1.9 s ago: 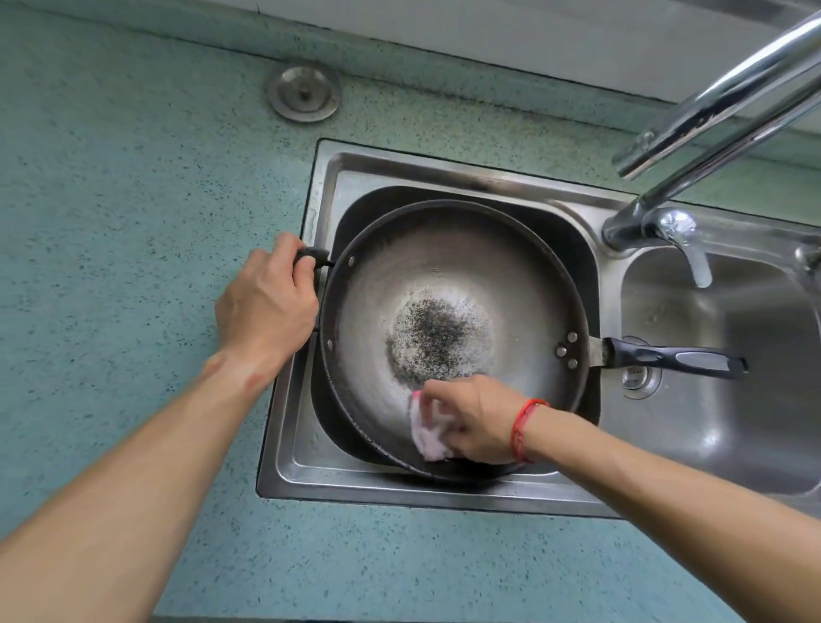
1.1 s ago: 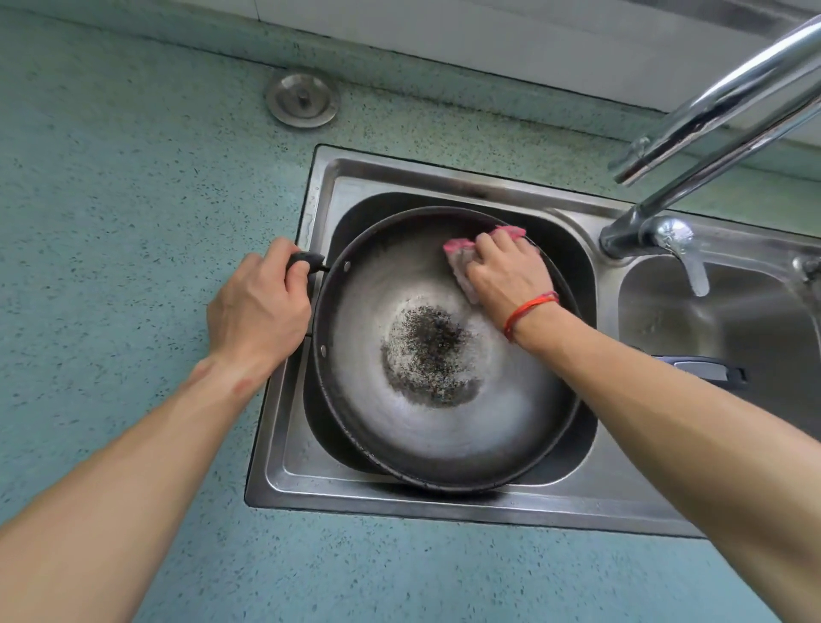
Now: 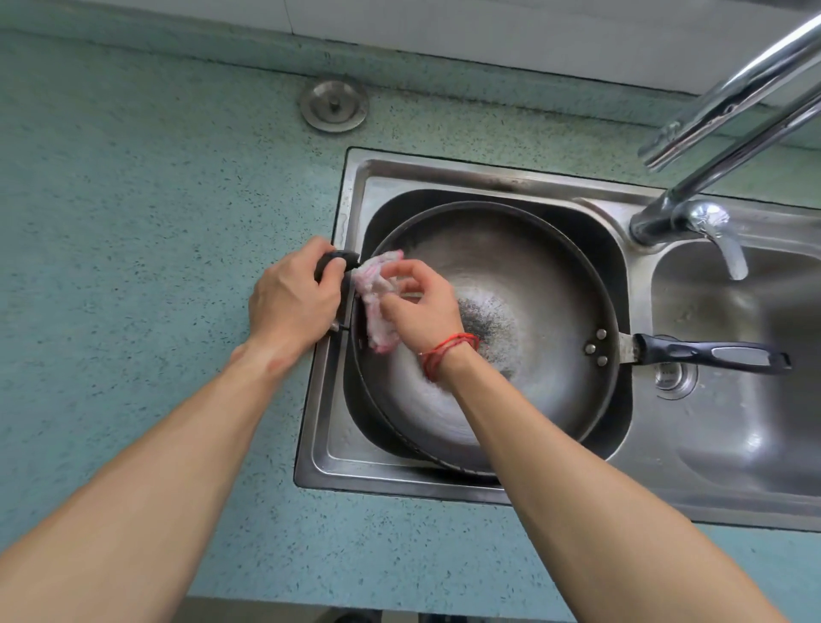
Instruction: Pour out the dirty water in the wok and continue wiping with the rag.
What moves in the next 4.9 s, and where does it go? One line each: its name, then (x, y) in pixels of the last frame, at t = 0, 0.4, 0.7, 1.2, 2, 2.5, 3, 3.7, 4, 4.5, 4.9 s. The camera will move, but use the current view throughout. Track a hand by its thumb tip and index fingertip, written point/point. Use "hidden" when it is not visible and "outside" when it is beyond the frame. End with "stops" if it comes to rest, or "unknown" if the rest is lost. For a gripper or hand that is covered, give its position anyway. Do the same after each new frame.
small pink and white rag: (378, 298) (366, 339) (433, 456) (481, 465) (516, 461) (589, 339) (526, 233) (399, 203) (377, 240) (500, 224) (559, 320)
right hand: (381, 296)/(380, 280) (349, 334)/(364, 332) (429, 456)/(451, 455) (467, 452)/(504, 465) (529, 469)/(519, 467) (596, 341)/(597, 337) (540, 235)/(539, 224) (411, 204)/(408, 190) (390, 265)/(386, 248) (502, 232)/(504, 233) (572, 333)/(554, 318)

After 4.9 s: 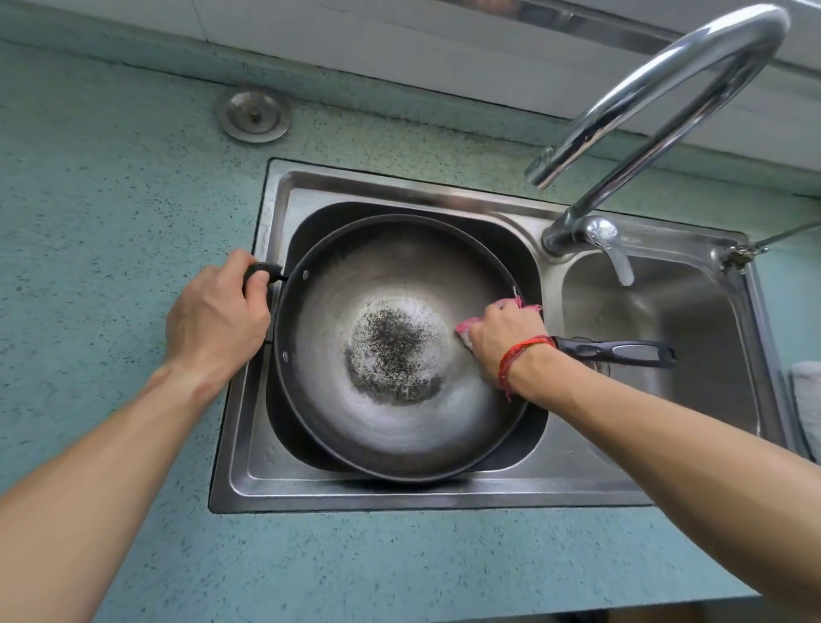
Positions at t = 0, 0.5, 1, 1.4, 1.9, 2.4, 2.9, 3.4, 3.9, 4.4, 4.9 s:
small pink and white rag: (482, 326) (340, 423) (379, 257) (452, 353) (321, 338) (432, 340) (387, 396) (421, 360) (517, 296) (600, 333) (618, 278)
left hand: (258, 268)/(252, 277) (259, 268)/(254, 276) (258, 269)/(254, 280) (258, 268)/(253, 277) (259, 268)/(255, 275) (258, 267)/(254, 279) (259, 268)/(256, 272) (246, 256)/(219, 248) (429, 255)/(448, 271) (548, 289)/(545, 292) unknown
right hand: (494, 338)/(478, 325) (348, 439)/(349, 431) (382, 277)/(379, 263) (460, 365)/(448, 355) (343, 353)/(328, 343) (432, 365)/(432, 333) (379, 400)/(384, 400) (423, 361)/(419, 335) (540, 279)/(504, 236) (646, 300)/(543, 250) (665, 299)/(604, 227)

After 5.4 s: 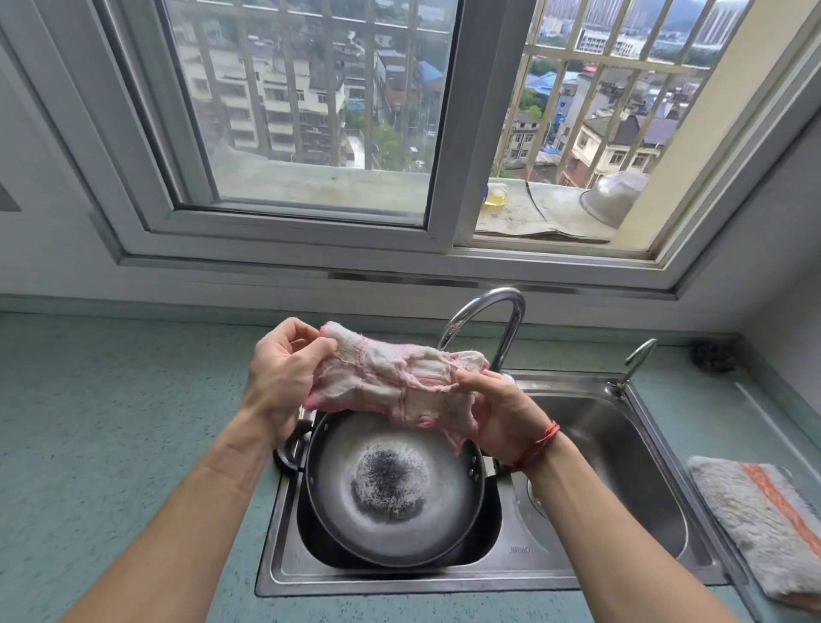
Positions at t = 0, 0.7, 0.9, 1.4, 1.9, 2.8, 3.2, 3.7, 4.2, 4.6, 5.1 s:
small pink and white rag: (395, 383) (382, 390) (387, 395) (386, 402) (356, 426) (275, 383) (273, 381) stops
left hand: (332, 340)/(324, 345) (316, 357)/(311, 358) (361, 364)/(352, 367) (341, 369)/(354, 358) (328, 423)/(331, 420) (249, 373)/(247, 368) (245, 374)/(237, 366) (253, 385)/(244, 371) (304, 411)/(293, 390) (320, 439)/(306, 408) (315, 450)/(304, 430)
right hand: (445, 376)/(424, 368) (430, 380)/(417, 379) (403, 373)/(391, 382) (397, 391)/(379, 378) (371, 418)/(354, 409) (281, 378)/(282, 372) (282, 377)/(277, 368) (312, 372)/(319, 360) (409, 410)/(414, 385) (507, 457)/(512, 427) (522, 475)/(537, 470)

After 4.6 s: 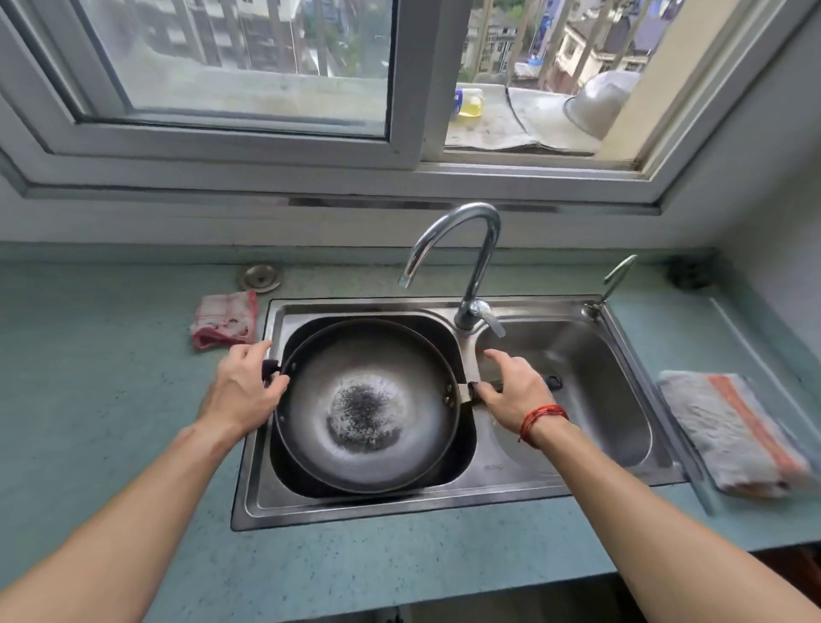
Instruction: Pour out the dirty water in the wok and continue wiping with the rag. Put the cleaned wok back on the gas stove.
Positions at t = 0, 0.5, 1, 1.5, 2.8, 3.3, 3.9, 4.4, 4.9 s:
dark metal wok with black handles: (367, 406) (368, 405) (367, 411) (371, 414) (316, 431) (180, 490) outside outside hidden
left hand: (282, 378)/(266, 348) (279, 390)/(267, 371) (263, 376)/(243, 376) (258, 380)/(253, 391) (113, 435)/(127, 454) outside unknown
right hand: (480, 384)/(485, 354) (495, 400)/(511, 394) (498, 375)/(504, 388) (495, 379)/(502, 381) (459, 369)/(472, 371) (334, 366)/(344, 367) outside outside unknown

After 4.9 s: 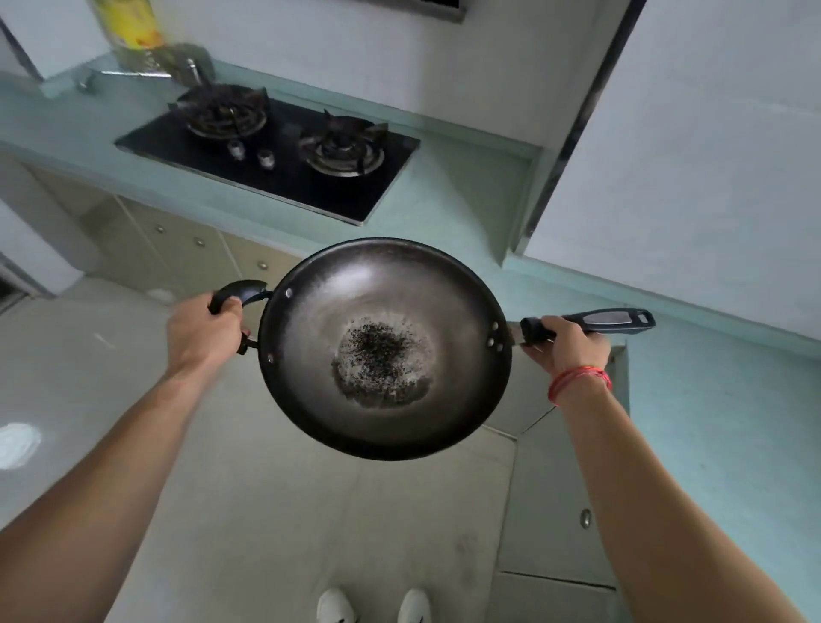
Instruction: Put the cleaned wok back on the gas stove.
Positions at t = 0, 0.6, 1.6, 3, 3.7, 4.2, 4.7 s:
dark metal wok with black handles: (385, 348) (314, 298) (284, 181) (329, 104) stops
left hand: (233, 297)/(244, 313) (171, 258)/(186, 267) (180, 149)/(189, 157) (263, 66)/(268, 73) (277, 69)/(280, 79) (274, 70)/(273, 84) (274, 69)/(280, 76)
right hand: (540, 327)/(545, 327) (457, 272)/(459, 270) (393, 169)/(394, 167) (412, 112)/(414, 110) (412, 115)/(413, 111) (409, 112)/(409, 115) (409, 113)/(409, 116)

